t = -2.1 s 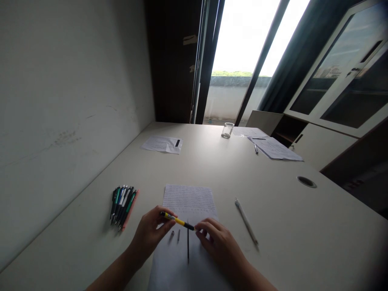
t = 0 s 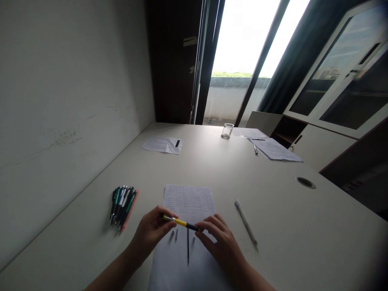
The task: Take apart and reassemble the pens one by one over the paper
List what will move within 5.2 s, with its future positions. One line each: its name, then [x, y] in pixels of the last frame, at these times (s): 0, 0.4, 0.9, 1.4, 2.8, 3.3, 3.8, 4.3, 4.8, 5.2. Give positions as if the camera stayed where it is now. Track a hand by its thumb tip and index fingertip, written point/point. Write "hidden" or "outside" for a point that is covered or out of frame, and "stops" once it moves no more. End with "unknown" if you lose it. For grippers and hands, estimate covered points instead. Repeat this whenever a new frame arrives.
yellow pen barrel: [180, 222] [181, 223] [181, 216] [179, 213] [186, 229] [190, 230] [210, 221] [222, 230] [218, 244] [220, 244]
black rubber pen grip: [193, 227] [196, 225] [211, 217] [205, 235] stops
left hand: [175, 223]/[173, 218] [177, 226]/[179, 222] [174, 221]/[175, 217] [171, 218]/[172, 214] [178, 231]/[182, 225] [180, 235]/[182, 228] [172, 218]/[173, 218] [165, 211]/[169, 207] [165, 218]/[171, 205] [166, 218]/[170, 205]
right hand: [199, 232]/[196, 229] [205, 229]/[200, 225] [218, 220]/[215, 220] [211, 240]/[207, 237] [206, 235]/[201, 231] [208, 235]/[203, 230] [230, 228]/[225, 222] [238, 252]/[227, 244] [226, 265]/[215, 263] [227, 264]/[217, 257]

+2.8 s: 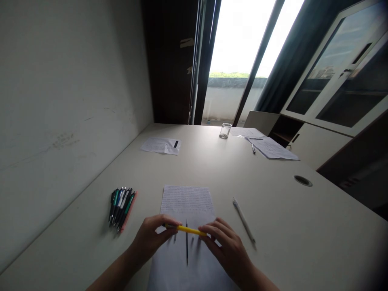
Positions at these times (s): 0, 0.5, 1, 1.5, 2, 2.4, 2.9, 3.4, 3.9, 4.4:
yellow pen barrel: [184, 229] [188, 230] [208, 220] [220, 230] [217, 243] stops
left hand: [177, 231]/[180, 225] [179, 235]/[181, 228] [170, 218]/[172, 219] [164, 212]/[168, 208] [164, 218]/[170, 205] [165, 218]/[169, 206] [165, 218]/[169, 205] [164, 217]/[168, 204] [161, 213]/[167, 203] [162, 214]/[168, 204]
right hand: [204, 235]/[199, 231] [207, 234]/[201, 229] [227, 227]/[223, 221] [236, 251]/[225, 243] [224, 264]/[214, 262] [226, 262]/[215, 256] [229, 261]/[215, 254] [232, 246]/[223, 242] [231, 236]/[221, 231] [220, 241]/[218, 231]

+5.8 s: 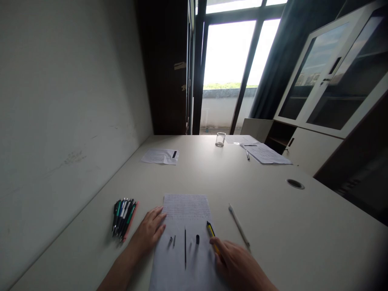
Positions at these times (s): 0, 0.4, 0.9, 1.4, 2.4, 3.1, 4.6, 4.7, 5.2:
yellow pen barrel: [214, 242] [217, 239] [212, 229] [199, 243] [178, 228] [176, 228] [182, 237] [183, 237] [180, 230]
black rubber pen grip: [198, 239] [198, 239] [198, 239] [198, 239] [198, 239] [198, 231] [193, 237] [193, 237] [190, 230]
left hand: [163, 224]/[167, 215] [163, 225]/[167, 215] [163, 223]/[168, 213] [174, 235]/[179, 228] [172, 232]/[176, 230] [169, 230]/[173, 230] [177, 240]/[183, 238] [178, 240]/[186, 236] [173, 234]/[184, 227]
right hand: [222, 255]/[211, 246] [226, 255]/[211, 236] [223, 240]/[218, 233] [213, 248]/[208, 247] [196, 241]/[194, 225] [201, 233]/[199, 230] [198, 240]/[195, 238] [198, 240]/[196, 237] [197, 239]/[196, 229]

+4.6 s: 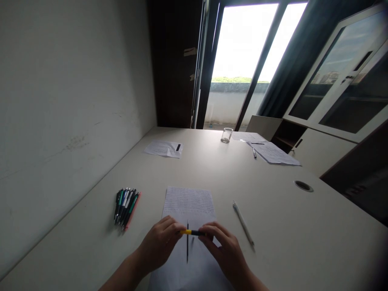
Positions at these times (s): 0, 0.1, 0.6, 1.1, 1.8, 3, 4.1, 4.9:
yellow pen barrel: [186, 232] [187, 232] [184, 225] stops
black rubber pen grip: [198, 233] [198, 233] [194, 226] stops
small translucent pen connector: [193, 239] [193, 239] [193, 239] [193, 239] [193, 239] [193, 236] [201, 225] [201, 224]
left hand: [181, 234]/[187, 233] [181, 235]/[190, 231] [177, 228]/[188, 222] stops
right hand: [203, 237]/[201, 234] [203, 236]/[201, 234] [202, 236]/[202, 225] [203, 235]/[199, 225] [197, 236]/[194, 231] [195, 237]/[192, 237] [203, 227]/[199, 226] [206, 225]/[206, 226]

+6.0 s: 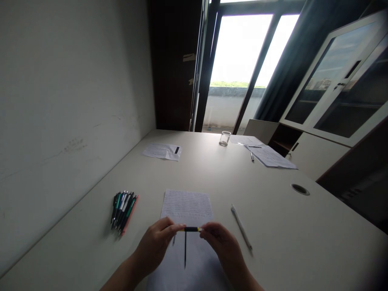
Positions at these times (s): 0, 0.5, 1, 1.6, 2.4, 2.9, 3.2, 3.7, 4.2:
yellow pen barrel: [183, 229] [182, 228] [177, 222] stops
black rubber pen grip: [191, 229] [192, 227] [185, 218] [185, 219] [185, 219] [185, 219] [185, 220] [185, 221] [187, 223]
thin dark ink refill: [185, 248] [185, 248] [186, 245] [190, 255] [190, 256] [192, 254] [193, 248] [209, 231] [213, 225]
left hand: [175, 232]/[186, 227] [176, 232]/[183, 229] [172, 227]/[177, 224] [171, 227]/[176, 224] [171, 226]/[176, 224] [171, 226]/[176, 224] [170, 227]/[175, 225] stops
right hand: [203, 232]/[204, 232] [204, 233]/[200, 228] [192, 253]/[185, 251] [192, 251]/[191, 255] [194, 252]/[194, 254] [195, 251]/[195, 255] [199, 249]/[194, 251] [212, 237]/[209, 234] [224, 226]/[220, 223]

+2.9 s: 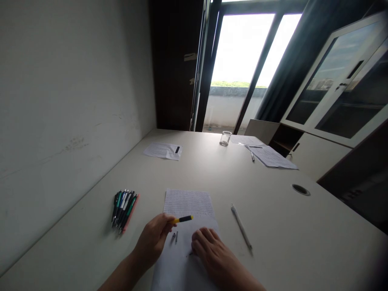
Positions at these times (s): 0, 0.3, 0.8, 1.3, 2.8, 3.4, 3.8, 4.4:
yellow pen barrel: [177, 221] [177, 221] [177, 222] [178, 223] [180, 229] [174, 218] [171, 215] [172, 215]
black rubber pen grip: [186, 218] [185, 219] [186, 220] [187, 222] [190, 230] [184, 218] [180, 213] [180, 213]
thin dark ink refill: [192, 252] [193, 247] [209, 230] [213, 223] [200, 232] [192, 217] [189, 211] [190, 212]
left hand: [171, 225]/[177, 223] [171, 226]/[176, 224] [171, 226]/[176, 224] [171, 227]/[177, 226] [174, 229]/[180, 231] [168, 221]/[173, 221] [165, 218]/[170, 217] [165, 218]/[170, 218]
right hand: [195, 249]/[195, 253] [199, 247]/[194, 249] [213, 236]/[209, 233] [224, 225]/[221, 222] [203, 234]/[204, 239] [193, 235]/[192, 235] [178, 242]/[176, 231] [183, 238]/[179, 234]

